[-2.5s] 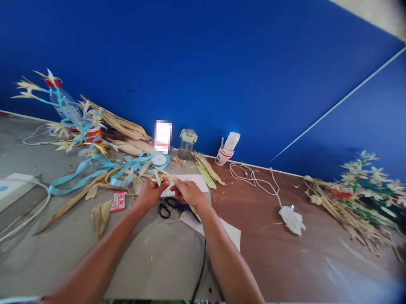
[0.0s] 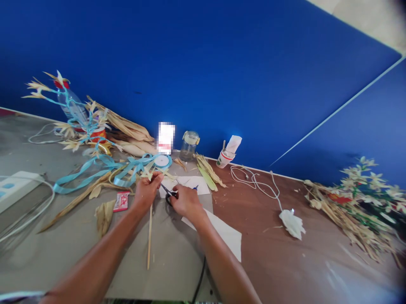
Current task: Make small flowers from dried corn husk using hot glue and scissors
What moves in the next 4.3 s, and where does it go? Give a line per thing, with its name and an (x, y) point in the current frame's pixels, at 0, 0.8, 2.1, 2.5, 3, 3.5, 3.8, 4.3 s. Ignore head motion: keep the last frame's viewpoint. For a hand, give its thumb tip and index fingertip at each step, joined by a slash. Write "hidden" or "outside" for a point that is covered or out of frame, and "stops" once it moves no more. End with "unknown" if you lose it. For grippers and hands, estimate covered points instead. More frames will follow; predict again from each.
small corn husk flower: hidden (153, 173) (157, 184) stops
black-handled scissors: (169, 193) (161, 196) (196, 197) (196, 198) (195, 199) stops
right hand: (173, 197)/(173, 193) (160, 198)/(160, 191) (204, 204)/(192, 202) (205, 205)/(192, 204) (204, 205)/(191, 205) stops

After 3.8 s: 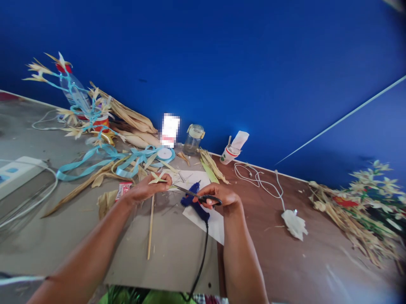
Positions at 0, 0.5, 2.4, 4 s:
small corn husk flower: (158, 179) (158, 179) (153, 169) (152, 168)
black-handled scissors: (196, 195) (196, 196) (167, 185) (172, 183)
left hand: (168, 187)/(166, 190) (168, 187)/(166, 190) (169, 169)/(165, 171) (165, 167)/(163, 169)
right hand: (207, 203)/(195, 201) (206, 203)/(195, 201) (159, 187)/(162, 180) (167, 182)/(168, 182)

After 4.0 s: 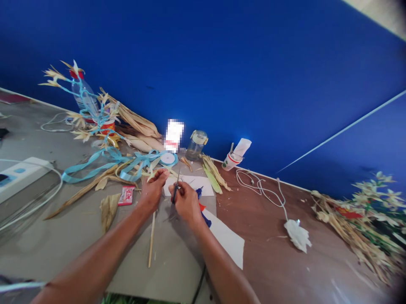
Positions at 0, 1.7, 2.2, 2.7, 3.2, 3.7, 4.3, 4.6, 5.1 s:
small corn husk flower: (157, 173) (168, 182) (176, 175) (181, 179) (182, 177) (181, 178) (183, 182) stops
black-handled scissors: (176, 188) (180, 198) stops
left hand: (170, 172)/(167, 174) (181, 183)/(180, 187) (179, 180)/(177, 184) (183, 184)/(184, 184) (182, 183)/(182, 177) (180, 183)/(177, 180) (182, 185)/(179, 181) (182, 186)/(182, 179) (183, 189)/(182, 184)
right hand: (170, 188)/(171, 187) (188, 178)/(188, 181) (194, 175)/(194, 179) (194, 176)/(194, 179) (193, 176)/(193, 179) (193, 176)/(193, 180) (189, 177)/(189, 180) stops

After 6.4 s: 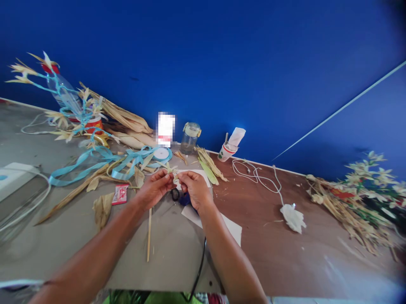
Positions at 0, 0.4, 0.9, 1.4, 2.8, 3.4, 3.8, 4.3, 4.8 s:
small corn husk flower: (173, 174) (173, 175) (172, 173) (172, 174) (171, 174) (164, 172) (164, 172) (164, 173) (167, 175)
left hand: (170, 177)/(168, 175) (175, 180)/(174, 177) (180, 181)/(177, 183) (174, 177)/(173, 178) (176, 179)/(174, 181) (171, 175)/(167, 176) (172, 176)/(165, 178) (169, 175)/(164, 178) (168, 174)/(163, 177)
right hand: (179, 174)/(179, 178) (179, 175)/(177, 181) (179, 176)/(177, 180) (176, 176)/(175, 177) (176, 184)/(174, 188) (188, 194)/(189, 192) (191, 211)/(196, 200) (196, 203)/(194, 196) (185, 204)/(186, 199)

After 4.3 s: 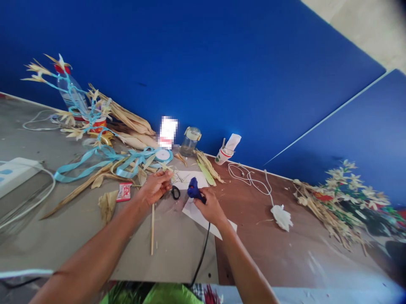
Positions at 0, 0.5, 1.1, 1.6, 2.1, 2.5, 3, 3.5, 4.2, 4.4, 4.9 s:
right hand: (196, 200)/(195, 194) (189, 201)/(188, 196) (184, 204)/(186, 201) (183, 204)/(185, 202) (182, 204)/(185, 203) (183, 204)/(185, 203) (182, 203)/(186, 204) (183, 203)/(187, 205) (190, 204)/(194, 197) (192, 199)/(194, 189) (177, 178)/(176, 181)

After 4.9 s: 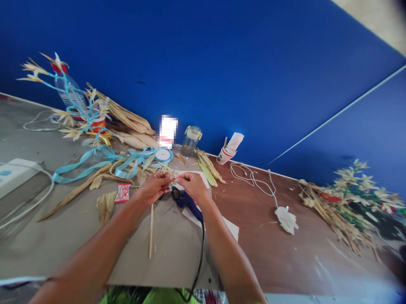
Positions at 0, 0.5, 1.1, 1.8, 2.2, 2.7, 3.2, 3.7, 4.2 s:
small corn husk flower: (173, 175) (173, 177) (177, 176) (177, 174) (178, 174) (177, 176) (177, 178) (178, 180) (178, 182)
left hand: (175, 178)/(170, 178) (174, 175)/(171, 175) (174, 171)/(177, 178) (176, 177)/(177, 176) (174, 176)/(173, 174) (175, 179)/(175, 176) (177, 182)/(177, 178) (178, 184)/(177, 184) (177, 185)/(178, 183)
right hand: (177, 179)/(176, 183) (176, 179)/(177, 179) (183, 175)/(187, 172) (186, 173)/(189, 171) (187, 172)/(190, 170) (188, 173)/(192, 170) (184, 174)/(188, 173) (185, 174)/(188, 172) (182, 177)/(186, 174)

